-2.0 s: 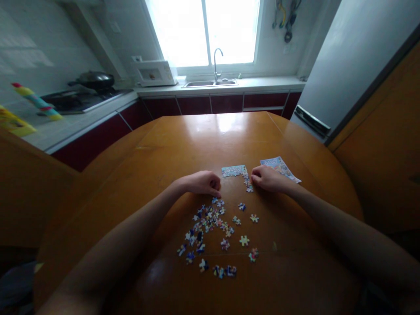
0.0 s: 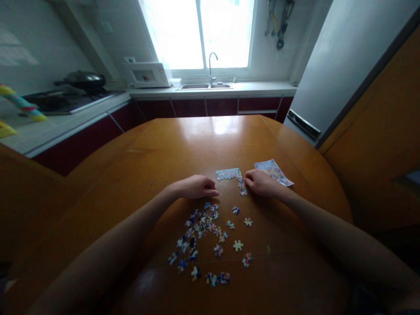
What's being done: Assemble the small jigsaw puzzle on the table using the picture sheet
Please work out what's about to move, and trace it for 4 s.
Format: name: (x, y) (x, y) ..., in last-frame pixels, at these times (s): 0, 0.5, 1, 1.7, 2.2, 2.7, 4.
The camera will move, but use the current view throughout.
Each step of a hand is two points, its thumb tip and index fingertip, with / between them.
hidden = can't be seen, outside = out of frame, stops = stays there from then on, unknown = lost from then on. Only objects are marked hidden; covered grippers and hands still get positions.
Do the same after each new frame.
left hand: (218, 195)/(209, 196) (217, 197)/(210, 197) (216, 205)/(208, 198) (196, 214)/(198, 201) (198, 217)/(199, 202) (196, 217)/(201, 202) (200, 205)/(199, 200)

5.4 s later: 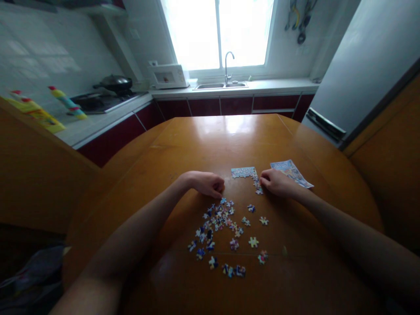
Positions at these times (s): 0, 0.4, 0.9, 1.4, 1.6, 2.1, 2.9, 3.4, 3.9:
right hand: (261, 180)/(263, 186) (261, 181)/(263, 186) (262, 180)/(263, 186) (261, 180)/(263, 186) (261, 180)/(263, 186) (262, 180)/(263, 186) (261, 181)/(262, 186) (257, 184)/(255, 187) (251, 224)/(246, 226)

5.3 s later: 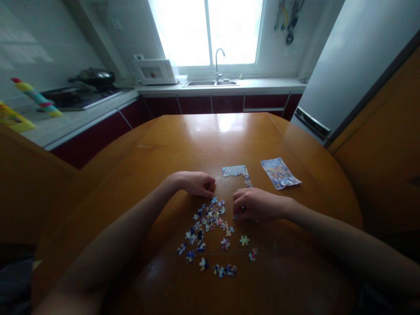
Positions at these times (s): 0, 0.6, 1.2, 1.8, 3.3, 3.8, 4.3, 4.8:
left hand: (212, 198)/(208, 195) (211, 198)/(208, 194) (209, 199)/(207, 194) (209, 199)/(206, 193) (208, 199)/(205, 193) (209, 200)/(206, 194) (209, 201)/(207, 194) (201, 201)/(199, 203)
right hand: (240, 219)/(239, 220) (237, 196)/(234, 198) (248, 176)/(243, 177) (251, 173)/(244, 176) (251, 176)/(244, 179) (250, 178)/(243, 182) (250, 180)/(243, 183) (248, 181)/(243, 185)

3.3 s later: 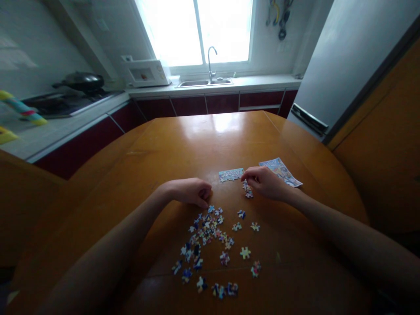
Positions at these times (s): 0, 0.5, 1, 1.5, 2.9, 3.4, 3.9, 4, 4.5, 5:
purple and white puzzle piece: hidden hidden hidden (200, 221) (200, 219) (198, 215) stops
left hand: (205, 208)/(202, 202) (206, 209)/(203, 202) (207, 210)/(204, 202) (197, 211)/(195, 213) (197, 234)/(206, 226) (196, 228)/(206, 219) (195, 223)/(204, 218) (192, 219)/(198, 218) (193, 223)/(195, 226) (195, 231)/(208, 222)
right hand: (250, 180)/(242, 184) (249, 183)/(242, 187) (249, 185)/(242, 189) (247, 187)/(242, 191) (246, 188)/(240, 193) (246, 189)/(239, 194) (231, 215)/(218, 218) (231, 212)/(219, 215) (232, 216)/(216, 219) (232, 208)/(218, 209)

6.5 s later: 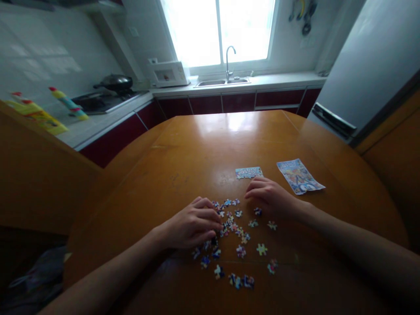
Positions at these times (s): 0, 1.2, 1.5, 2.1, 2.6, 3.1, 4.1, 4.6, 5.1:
left hand: (214, 236)/(224, 233) (212, 225)/(221, 226) (212, 225)/(220, 224) (211, 224)/(219, 224) (211, 224)/(218, 225) (211, 223)/(219, 222) (202, 195)/(198, 203) (203, 196)/(199, 203) (204, 194)/(200, 200)
right hand: (253, 198)/(246, 203) (257, 191)/(249, 198) (258, 191)/(249, 197) (258, 190)/(249, 196) (259, 189)/(250, 196) (260, 186)/(252, 193) (267, 170)/(267, 175) (247, 210)/(251, 216) (249, 198)/(251, 203)

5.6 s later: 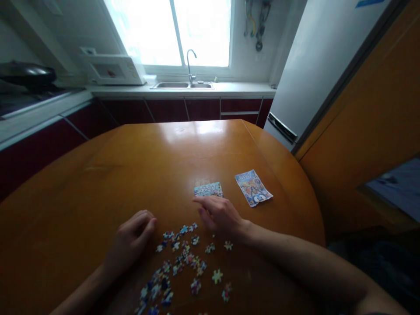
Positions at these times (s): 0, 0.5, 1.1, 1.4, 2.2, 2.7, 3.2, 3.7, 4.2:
left hand: (156, 221)/(151, 231) (155, 201)/(153, 212) (166, 209)/(166, 219) (165, 212)/(166, 222) (172, 230)/(170, 234) (164, 214)/(168, 222) stops
right hand: (201, 210)/(192, 201) (223, 178)/(216, 178) (226, 187)/(219, 187) (223, 191)/(217, 190) (219, 196)/(212, 196) (215, 200)/(207, 201) stops

